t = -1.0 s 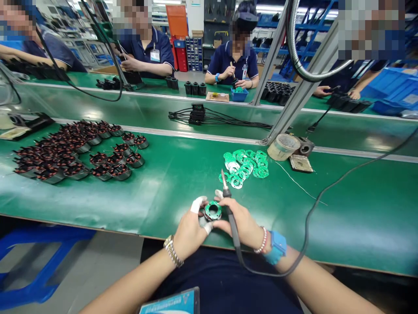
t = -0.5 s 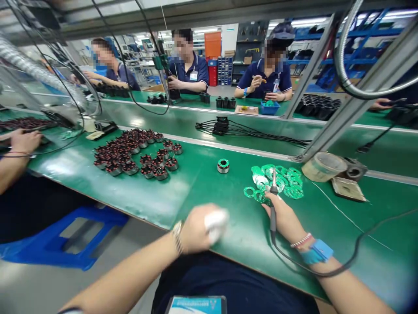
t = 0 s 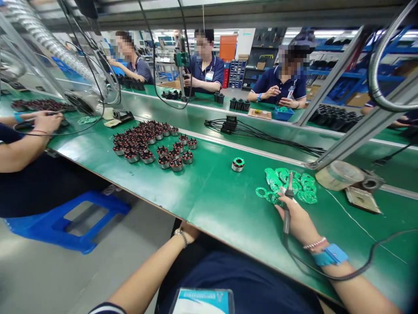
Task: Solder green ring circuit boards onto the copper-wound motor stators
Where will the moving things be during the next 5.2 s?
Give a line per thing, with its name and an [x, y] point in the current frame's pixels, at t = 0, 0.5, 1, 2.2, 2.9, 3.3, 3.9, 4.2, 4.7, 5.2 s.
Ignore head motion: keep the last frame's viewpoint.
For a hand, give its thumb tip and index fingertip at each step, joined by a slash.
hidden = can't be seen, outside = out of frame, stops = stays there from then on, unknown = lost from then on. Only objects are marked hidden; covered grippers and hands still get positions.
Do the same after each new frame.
soldering iron: [287, 209] [276, 220] [275, 222] [283, 230] [312, 234] [308, 234] [314, 234] [312, 235] [308, 235] [301, 223]
copper-wound motor stator: [176, 164] [176, 164] [203, 197] [246, 224] [246, 215] [246, 214] [246, 214] [245, 215] [252, 219] [252, 220]
green ring circuit board: [277, 201] [262, 209] [260, 221] [261, 218] [263, 215] [263, 215] [263, 215] [263, 215] [276, 221] [275, 211]
left hand: [204, 224]/[207, 219] [173, 181]/[172, 169] [205, 205]/[201, 200] [245, 233]/[252, 214] [245, 224]/[252, 207] [245, 225]/[252, 207] [246, 223]/[253, 206] [245, 224]/[252, 207] [253, 231]/[255, 210] [257, 237]/[252, 211]
right hand: [277, 207]/[277, 199] [265, 218]/[264, 212] [265, 228]/[264, 220] [270, 224]/[267, 223] [287, 228]/[282, 225] [287, 230]/[281, 226] [292, 229]/[286, 224] [291, 229]/[290, 220] [283, 225]/[284, 219] [278, 217]/[284, 204]

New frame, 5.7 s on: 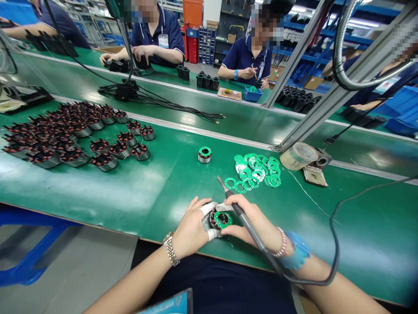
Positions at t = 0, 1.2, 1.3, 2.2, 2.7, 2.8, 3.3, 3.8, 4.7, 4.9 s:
soldering iron: [246, 221] [238, 219] [237, 219] [237, 221] [259, 234] [256, 237] [253, 241] [240, 231] [235, 224] [235, 228]
copper-wound motor stator: [216, 220] [219, 220] [219, 220] [219, 220] [220, 220] [219, 220] [220, 220] [221, 222] [220, 227] [218, 227]
left hand: [221, 231]/[221, 207] [221, 231]/[223, 204] [221, 232]/[223, 205] [222, 231]/[223, 204] [223, 230]/[220, 207] [223, 231]/[220, 207] [223, 230]/[220, 207] [202, 222]/[213, 217] [220, 221]/[215, 220] [221, 216]/[216, 219]
right hand: [223, 233]/[226, 207] [219, 230]/[225, 210] [220, 230]/[225, 211] [220, 230]/[225, 213] [244, 228]/[247, 223] [243, 233]/[244, 227] [239, 232]/[239, 227] [224, 237]/[227, 218] [223, 215]/[219, 212] [227, 217]/[222, 214]

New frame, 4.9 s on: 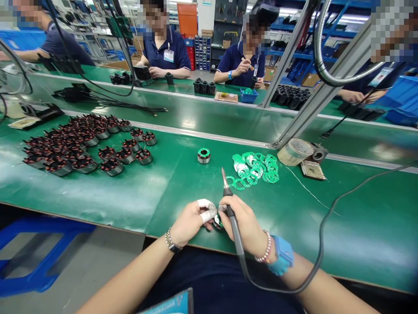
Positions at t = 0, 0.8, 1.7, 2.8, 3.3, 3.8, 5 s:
soldering iron: [233, 221] [274, 228] [244, 225] [237, 220] [261, 221] [271, 220] [243, 223]
left hand: [220, 211]/[216, 214] [217, 213]/[214, 215] [215, 210]/[213, 211] [217, 219]/[216, 220] [215, 214]/[212, 216] [214, 216]/[211, 217] [217, 237]/[221, 238]
right hand: [225, 212]/[221, 208] [248, 223]/[241, 220] [227, 228]/[222, 212] [222, 214]/[217, 210] [241, 217]/[233, 211] [247, 221]/[238, 219] [226, 228]/[221, 211]

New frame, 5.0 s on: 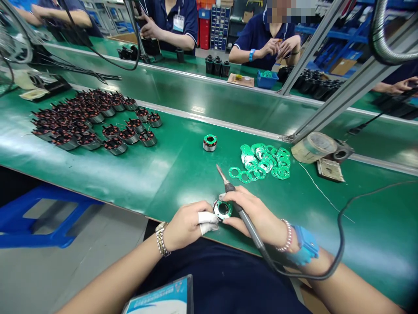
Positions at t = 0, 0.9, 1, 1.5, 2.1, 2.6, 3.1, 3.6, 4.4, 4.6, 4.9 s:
soldering iron: [244, 217] [234, 221] [234, 222] [264, 229] [275, 245] [279, 248] [240, 224] [238, 224] [238, 224] [239, 223] [240, 220]
left hand: [216, 227]/[219, 228] [218, 211]/[215, 211] [217, 210]/[215, 211] [217, 211]/[214, 214] [215, 212]/[212, 215] [214, 211]/[212, 214] [217, 209]/[215, 207] [205, 214]/[211, 214] [213, 212]/[208, 219] [209, 214]/[212, 210] [208, 228]/[216, 209]
right hand: [226, 220]/[222, 202] [225, 210]/[215, 211] [225, 211]/[214, 211] [242, 216]/[237, 213] [252, 234]/[239, 227] [253, 234]/[240, 229] [220, 229]/[222, 206] [222, 227]/[221, 208] stops

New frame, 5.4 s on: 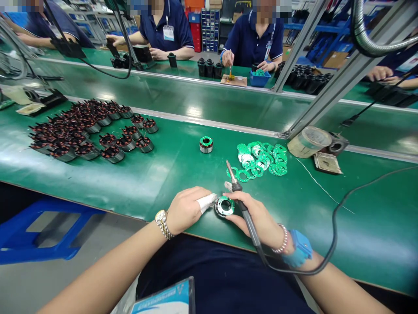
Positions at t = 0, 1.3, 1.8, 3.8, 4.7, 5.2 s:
soldering iron: [246, 214] [249, 216] [250, 216] [289, 176] [242, 187] [237, 202]
copper-wound motor stator: [224, 208] [229, 208] [228, 206] [176, 100] stops
green ring circuit board: [226, 206] [231, 206] [230, 204] [175, 95] stops
green ring circuit board: hidden hidden hidden hidden [236, 180] [230, 193]
left hand: [210, 202]/[216, 199] [213, 214]/[220, 206] [215, 202]/[217, 204] unknown
right hand: [229, 216]/[227, 197] [232, 220]/[231, 200] [232, 218]/[232, 200] [277, 170]/[276, 165] [237, 183]/[235, 175] [237, 200]/[225, 196]

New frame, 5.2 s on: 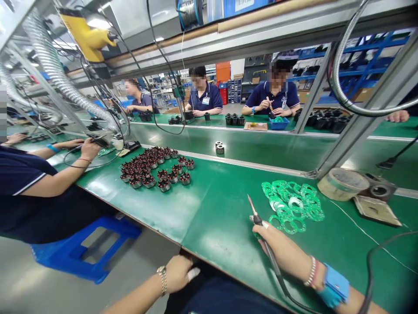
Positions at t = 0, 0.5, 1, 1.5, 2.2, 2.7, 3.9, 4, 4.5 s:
soldering iron: [265, 242] [273, 254] [273, 256] [278, 258] [297, 266] [306, 264] [306, 273] [312, 273] [312, 270]
copper-wound motor stator: [185, 178] [185, 179] [210, 221] [221, 228] [230, 242] stops
green ring circuit board: [257, 231] [260, 242] [255, 246] stops
left hand: [192, 254]/[187, 252] [186, 183]/[188, 179] [214, 220]/[211, 216] [224, 240]/[224, 219] [231, 251]/[237, 232] [231, 247]/[238, 230] stops
right hand: [265, 239]/[252, 232] [267, 251]/[258, 242] [264, 255]/[256, 244] [262, 252]/[260, 243] [275, 253]/[270, 250] [279, 255]/[275, 253] [282, 262]/[273, 256] [284, 261]/[275, 255] [284, 258]/[279, 247]

